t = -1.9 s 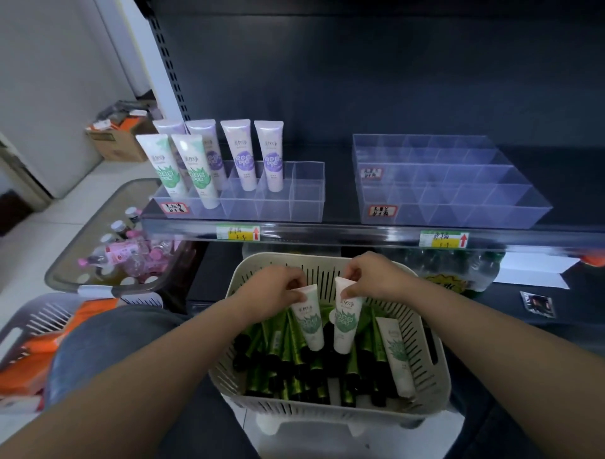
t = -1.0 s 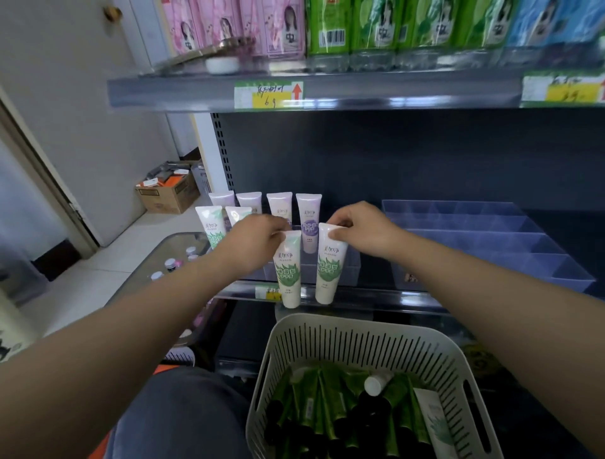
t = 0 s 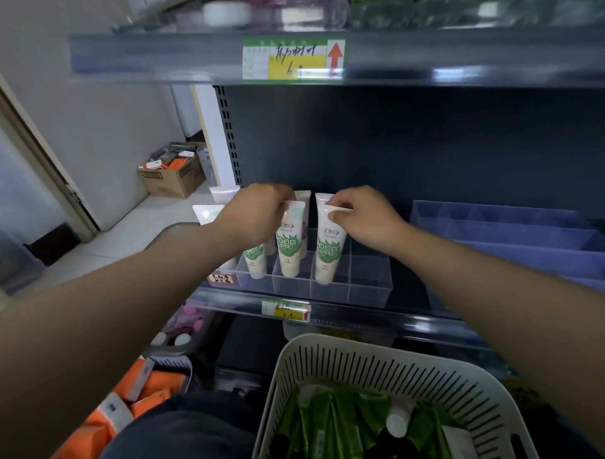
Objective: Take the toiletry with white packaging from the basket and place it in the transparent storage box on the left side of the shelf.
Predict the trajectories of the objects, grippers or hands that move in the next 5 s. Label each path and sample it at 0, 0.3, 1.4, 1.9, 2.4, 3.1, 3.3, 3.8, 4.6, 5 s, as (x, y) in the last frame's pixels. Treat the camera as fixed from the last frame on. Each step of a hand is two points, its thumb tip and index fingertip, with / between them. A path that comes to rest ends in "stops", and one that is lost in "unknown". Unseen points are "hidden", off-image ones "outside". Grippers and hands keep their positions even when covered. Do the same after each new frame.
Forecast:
white tube with green leaf print: (290, 238) (290, 241) (289, 248) (299, 258) stops
white tube with green leaf print: (459, 444) (459, 444) (459, 444) (459, 444) (459, 444) outside outside outside outside outside
white tube with purple label: (400, 416) (400, 416) (400, 416) (400, 416) (400, 416) (400, 416) (401, 420) (398, 423) (408, 437) (406, 434)
left hand: (282, 196)/(291, 198) (280, 200)/(289, 203) (286, 219)/(294, 196) (328, 245)/(337, 207) (404, 318)/(413, 282) (407, 397)/(402, 407) (417, 406)/(407, 403) (415, 412)/(399, 391) (421, 423)/(414, 413) (420, 407)/(415, 403)
right hand: (333, 211)/(324, 209) (328, 217)/(318, 215) (342, 232)/(337, 205) (403, 249)/(396, 219) (466, 334)/(454, 307) (469, 437)/(459, 437) (467, 453)/(468, 458) (465, 452)/(455, 439) outside/(436, 438) outside/(440, 440)

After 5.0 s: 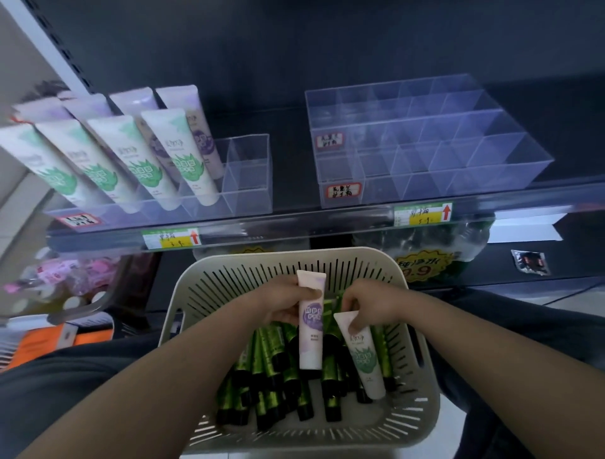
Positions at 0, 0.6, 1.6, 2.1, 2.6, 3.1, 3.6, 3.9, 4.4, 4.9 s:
white tube with green leaf print: (363, 355) (317, 295) (234, 113) (231, 138) (230, 151) (229, 152) (223, 157) stops
white tube with purple label: (311, 320) (268, 269) (213, 91) (220, 81) (232, 97) (230, 98) (219, 91) stops
left hand: (322, 294)/(320, 293) (269, 237)/(264, 232) (199, 43)/(204, 41) (210, 71)/(215, 63) (221, 89)/(224, 88) (198, 70)/(220, 69) (205, 89)/(212, 50) (228, 137)/(209, 57) (275, 263)/(257, 192) (270, 312)/(256, 262)
right hand: (346, 332)/(342, 317) (303, 270)/(297, 256) (232, 63)/(222, 49) (223, 100)/(214, 91) (223, 115)/(212, 108) (226, 116)/(216, 101) (228, 118)/(227, 64) (239, 148)/(233, 64) (279, 253)/(279, 177) (293, 319)/(295, 262)

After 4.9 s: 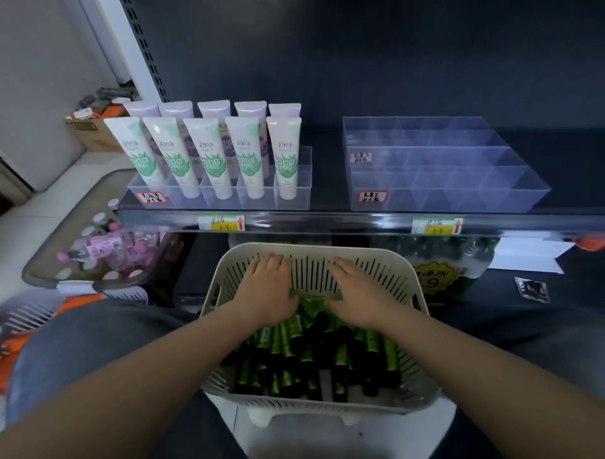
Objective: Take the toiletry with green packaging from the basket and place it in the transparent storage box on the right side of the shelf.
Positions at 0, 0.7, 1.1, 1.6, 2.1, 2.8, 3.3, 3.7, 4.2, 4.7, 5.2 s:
green tube with black cap: hidden hidden hidden hidden (292, 345) (290, 337) (287, 335) (286, 336) (290, 327) (314, 273) (369, 163)
green tube with black cap: hidden hidden hidden hidden (315, 327) (314, 336) (314, 341) (313, 339) (319, 328) (354, 268) (403, 168)
left hand: (302, 292)/(292, 251) (302, 308)/(295, 294) (298, 309)/(292, 296) (293, 310)/(292, 299) (294, 314)/(293, 308) (298, 324)/(300, 319) (295, 315)/(297, 319) (293, 321)/(294, 320) (295, 312)/(300, 309) (320, 251)/(327, 251) (373, 138)/(380, 131)
right hand: (321, 300)/(325, 255) (313, 305)/(315, 309) (312, 305)/(308, 310) (309, 315)/(309, 309) (309, 326)/(313, 320) (310, 329)/(312, 327) (316, 322)/(311, 325) (303, 325)/(308, 321) (313, 311)/(313, 306) (354, 248)/(349, 242) (407, 143)/(407, 135)

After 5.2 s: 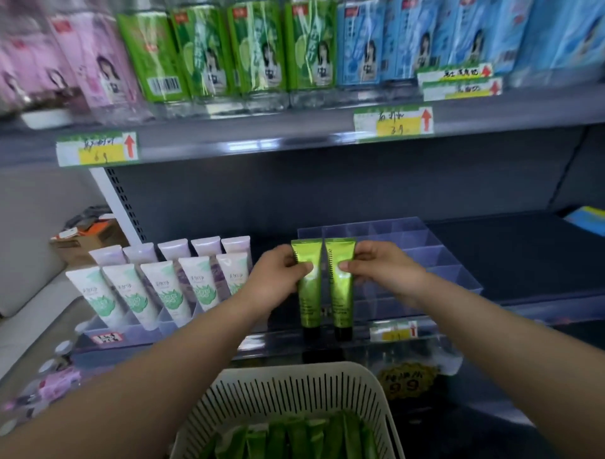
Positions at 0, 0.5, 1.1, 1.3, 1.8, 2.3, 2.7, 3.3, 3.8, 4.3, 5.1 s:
green tube with black cap: (309, 287) (306, 231) (303, 207) (303, 214) (303, 223) stops
green tube with black cap: (341, 287) (333, 233) (321, 207) (319, 213) (316, 227) stops
left hand: (309, 265)/(313, 260) (306, 210)/(309, 210) (301, 192)/(304, 187) (302, 199)/(306, 194) (301, 213)/(305, 207) (304, 214)/(297, 194) (306, 226)/(302, 194) (300, 288)/(289, 239) (282, 387)/(270, 327) (278, 437)/(271, 405) (282, 424)/(281, 431)
right hand: (339, 267)/(337, 260) (333, 212)/(333, 210) (320, 195)/(322, 192) (318, 199)/(317, 197) (316, 217)/(315, 214) (316, 213)/(320, 191) (310, 226)/(314, 195) (307, 284)/(316, 235) (301, 376)/(308, 315) (305, 434)/(311, 398) (297, 431)/(299, 435)

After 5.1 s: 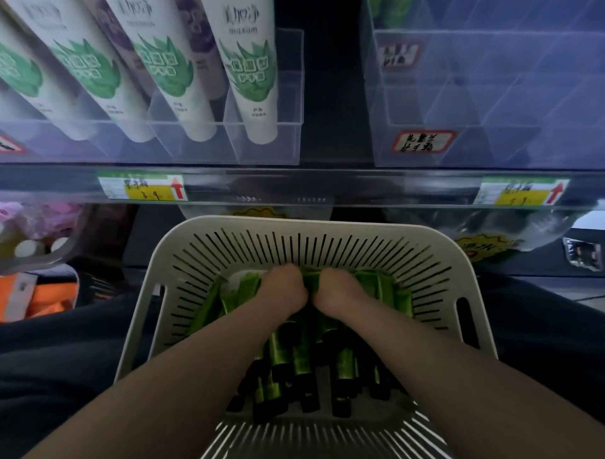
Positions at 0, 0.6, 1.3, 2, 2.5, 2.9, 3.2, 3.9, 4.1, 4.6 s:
green tube with black cap: (292, 320) (289, 325) (291, 316) (316, 278) (367, 207) (410, 95) (410, 23) outside outside outside
green tube with black cap: (328, 320) (328, 325) (328, 314) (368, 285) (420, 224) (458, 123) (450, 55) outside outside outside
left hand: (298, 281)/(296, 287) (298, 288)/(295, 282) (297, 299)/(295, 294) (336, 283)/(341, 256) (423, 176)/(439, 144) outside outside outside outside outside
right hand: (317, 291)/(318, 293) (311, 295)/(314, 286) (317, 299)/(322, 295) (364, 282)/(360, 264) (471, 193)/(450, 165) (563, 13)/outside outside outside outside outside

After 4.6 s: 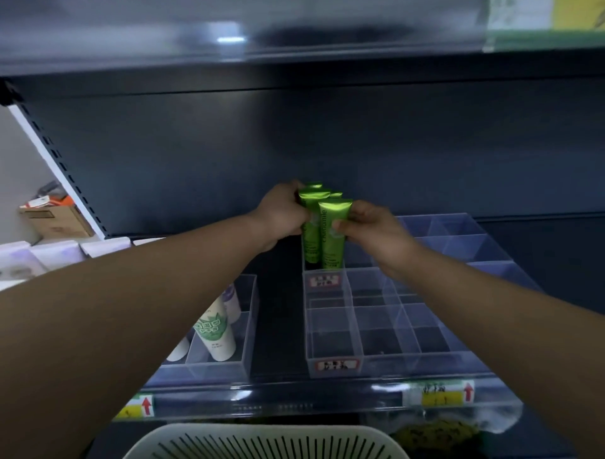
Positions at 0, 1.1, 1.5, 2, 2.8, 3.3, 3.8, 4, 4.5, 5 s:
left hand: (316, 218)/(315, 197) (311, 224)/(310, 188) (310, 287)/(305, 220) (287, 449)/(278, 347) outside outside outside outside outside outside
right hand: (331, 225)/(328, 213) (335, 238)/(343, 189) (320, 297)/(324, 217) outside/(310, 359) outside outside outside outside outside outside

